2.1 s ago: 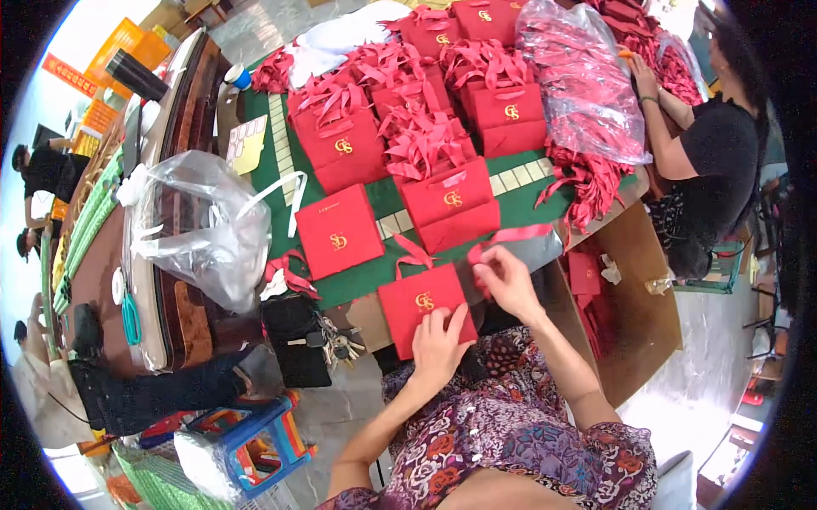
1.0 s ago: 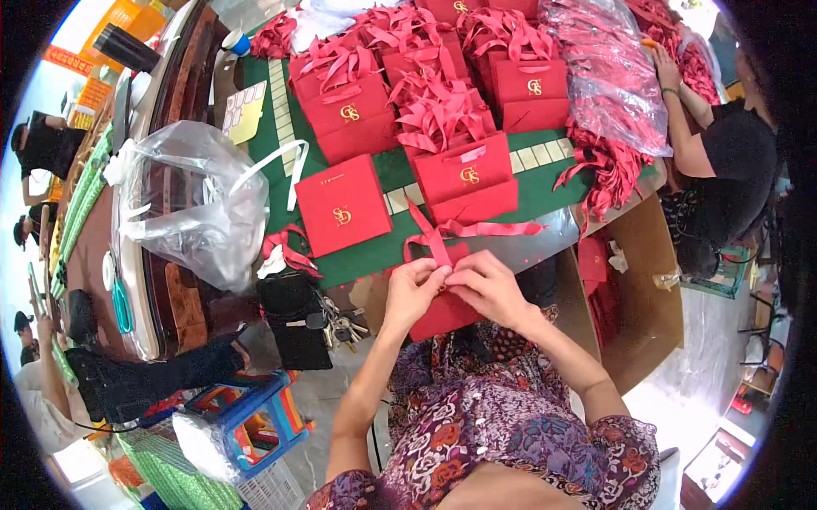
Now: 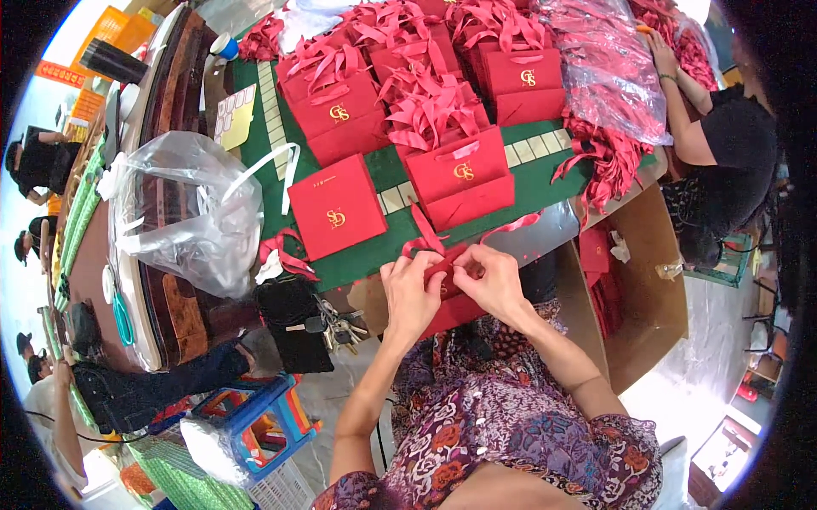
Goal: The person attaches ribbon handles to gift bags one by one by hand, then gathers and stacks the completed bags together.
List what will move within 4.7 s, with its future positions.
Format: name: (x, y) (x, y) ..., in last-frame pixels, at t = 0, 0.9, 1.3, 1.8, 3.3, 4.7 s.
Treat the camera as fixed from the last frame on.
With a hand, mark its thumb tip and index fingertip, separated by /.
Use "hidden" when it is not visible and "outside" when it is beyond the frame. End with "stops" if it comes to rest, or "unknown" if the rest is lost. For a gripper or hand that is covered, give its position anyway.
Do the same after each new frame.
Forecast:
red gift bag with gold logo: (448, 293) (437, 295) (445, 291) (431, 286) (424, 288) (423, 292)
red ribbon handle: (492, 237) (489, 270) (492, 250) (475, 253) (446, 270) (422, 307)
left hand: (442, 275)/(438, 261) (456, 284)/(454, 283) (453, 275)/(445, 272) (425, 255)/(421, 243) (433, 299)/(433, 283) (396, 291)/(386, 275)
right hand: (459, 269)/(463, 264) (456, 271)/(464, 264) (449, 234)/(453, 231) (481, 264)/(475, 257) (468, 253)/(467, 245) (416, 285)/(415, 276)

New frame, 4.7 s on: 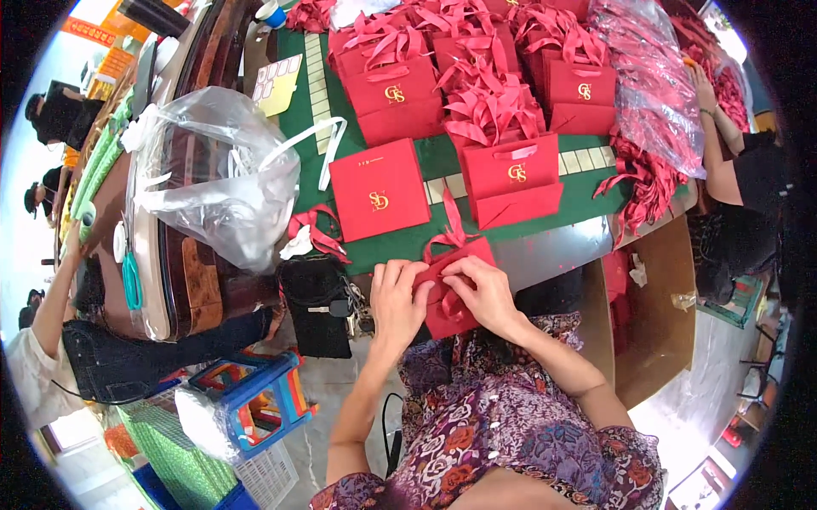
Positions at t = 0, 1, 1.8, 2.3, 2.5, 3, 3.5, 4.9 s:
red gift bag with gold logo: (456, 288) (473, 287) (478, 298) (483, 303) (484, 302) (481, 302) (487, 298) (521, 193)
red ribbon handle: (452, 303) (457, 304) (473, 309) (475, 313) (484, 311) (480, 313) (487, 311) (521, 160)
left hand: (427, 284)/(421, 266) (430, 274)/(433, 267) (454, 289)/(455, 283) (457, 272)/(449, 267) (457, 265)/(450, 260) (460, 261)/(454, 259) (478, 266)/(473, 260) (507, 205)/(475, 177)
right hand: (450, 280)/(449, 271) (450, 283)/(455, 277) (461, 273)/(467, 268) (465, 247)/(467, 244) (479, 233)/(476, 228) (477, 254)/(485, 246) (484, 256)/(481, 243) (535, 226)/(557, 194)

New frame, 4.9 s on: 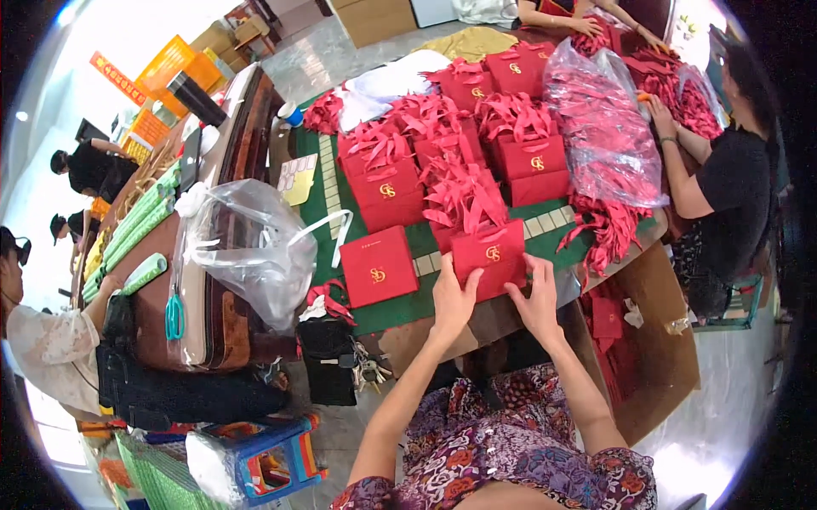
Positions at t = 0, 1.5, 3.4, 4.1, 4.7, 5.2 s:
red gift bag with gold logo: (378, 266) (449, 343) (463, 349) (476, 349) (474, 348) (439, 338)
red ribbon handle: hidden (542, 294) (535, 302) (532, 296) (531, 300) (481, 316)
left hand: (480, 270)/(454, 252) (436, 322)/(428, 313) (460, 331)/(460, 321) (478, 333)/(471, 328) (481, 340)/(478, 334) (434, 311)/(428, 302)
right hand: (509, 286)/(524, 255) (497, 327)/(499, 322) (476, 329)/(480, 324) (495, 324)/(495, 315) (479, 310)/(481, 310) (505, 331)/(512, 326)

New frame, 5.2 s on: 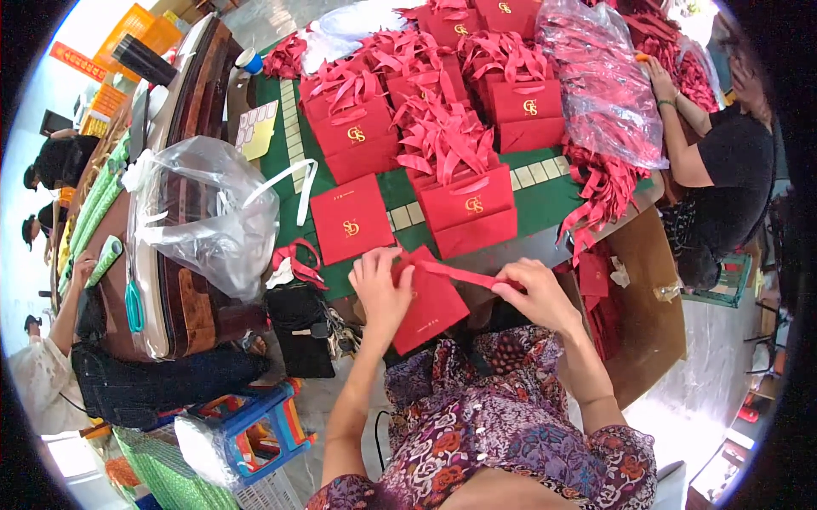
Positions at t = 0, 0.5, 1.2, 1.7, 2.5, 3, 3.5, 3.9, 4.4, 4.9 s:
red gift bag with gold logo: (419, 301) (410, 298) (410, 298) (416, 303) (418, 300) (425, 294) (411, 313) (426, 318) (429, 320) (422, 317)
red ribbon handle: (466, 275) (443, 284) (430, 276) (422, 279) (417, 288) (416, 288) (413, 310) (424, 320) stops
left hand: (412, 269)/(405, 260) (447, 291)/(442, 281) (419, 296)/(427, 285) (384, 295)/(378, 280) (376, 293)/(380, 285) (390, 293)/(386, 286) (394, 312)/(395, 306) (399, 293)/(392, 284) (395, 279)/(383, 279) (397, 278)/(392, 275)
right hand: (493, 293)/(500, 286) (471, 277)/(477, 270) (434, 264)/(427, 266) (405, 291)/(408, 285) (397, 294)/(404, 291) (398, 299)/(402, 289) (402, 293)/(406, 286) (398, 271)/(402, 268) (413, 263)/(422, 257) (405, 277)/(403, 269)

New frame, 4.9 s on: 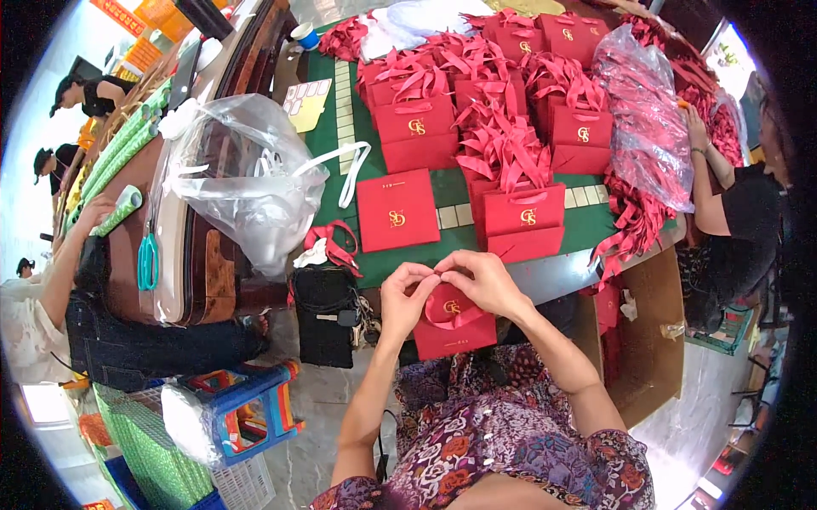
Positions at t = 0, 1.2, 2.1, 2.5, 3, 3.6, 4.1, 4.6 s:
red gift bag with gold logo: (453, 319) (468, 328) (455, 312) (464, 317) (472, 316) (475, 319) (475, 315) (469, 332)
red ribbon handle: (452, 319) (507, 255) (432, 255) (434, 255) (440, 258) (444, 258) (465, 276) (452, 290)
red ribbon handle: hidden hidden (587, 246) (549, 269) (548, 272) (551, 273) (555, 273) (547, 279)
left hand: (434, 277)/(429, 273) (440, 347)/(429, 315) (498, 345)/(504, 322) (460, 305)/(452, 279) (464, 305)/(467, 289) (480, 300)/(471, 293) (479, 309)/(479, 308) (473, 321)/(472, 319)
right hand: (445, 276)/(443, 268) (517, 229)/(515, 226) (533, 281)/(537, 276) (482, 296)/(484, 287) (478, 294)/(487, 288) (498, 297)/(497, 285) (484, 302)/(486, 294) (477, 308)/(477, 299)

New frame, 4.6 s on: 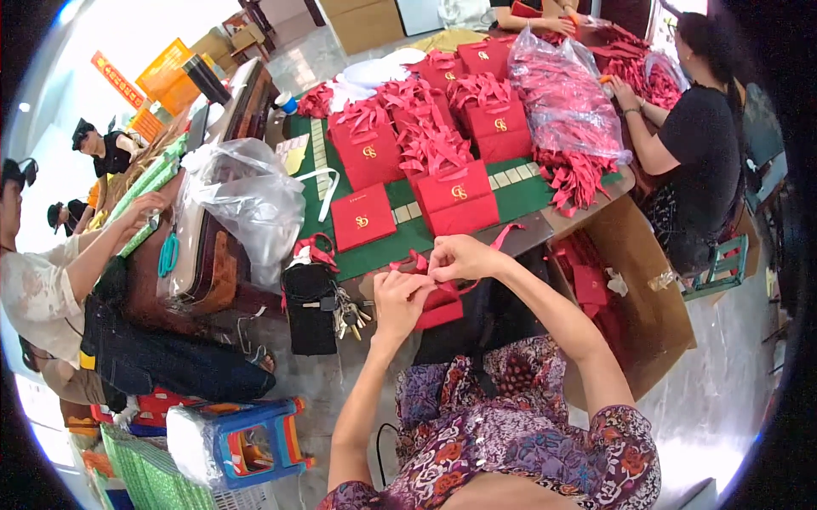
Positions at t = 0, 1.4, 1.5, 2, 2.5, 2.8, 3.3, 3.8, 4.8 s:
red gift bag with gold logo: (431, 300) (413, 275) (419, 275) (417, 277) (410, 269) (410, 269) (418, 278) (421, 279) (425, 278)
red ribbon handle: (408, 263) (396, 241) (397, 240) (394, 243) (393, 240) (393, 240) (396, 245) stops
red ribbon handle: (495, 245) (470, 249) (470, 249) (467, 253) (439, 253) (435, 254) (421, 244) (445, 257) (455, 260)
red ribbon handle: hidden hidden (556, 187) (516, 194) stops
left hand: (431, 287)/(430, 284) (396, 280)/(390, 267) (399, 279)/(391, 265) (387, 287)/(377, 273) (457, 278)/(456, 252) (439, 262)/(442, 256) (387, 273)/(373, 259) (390, 272)/(389, 264) (389, 276)/(387, 273)
right hand: (435, 277)/(436, 273) (583, 198)/(581, 196) (563, 173)/(563, 167) (520, 251)/(524, 244) (458, 270)/(460, 264) (454, 263)/(456, 254) (435, 253)/(429, 247) (405, 272)/(406, 266) (405, 274)/(405, 260)

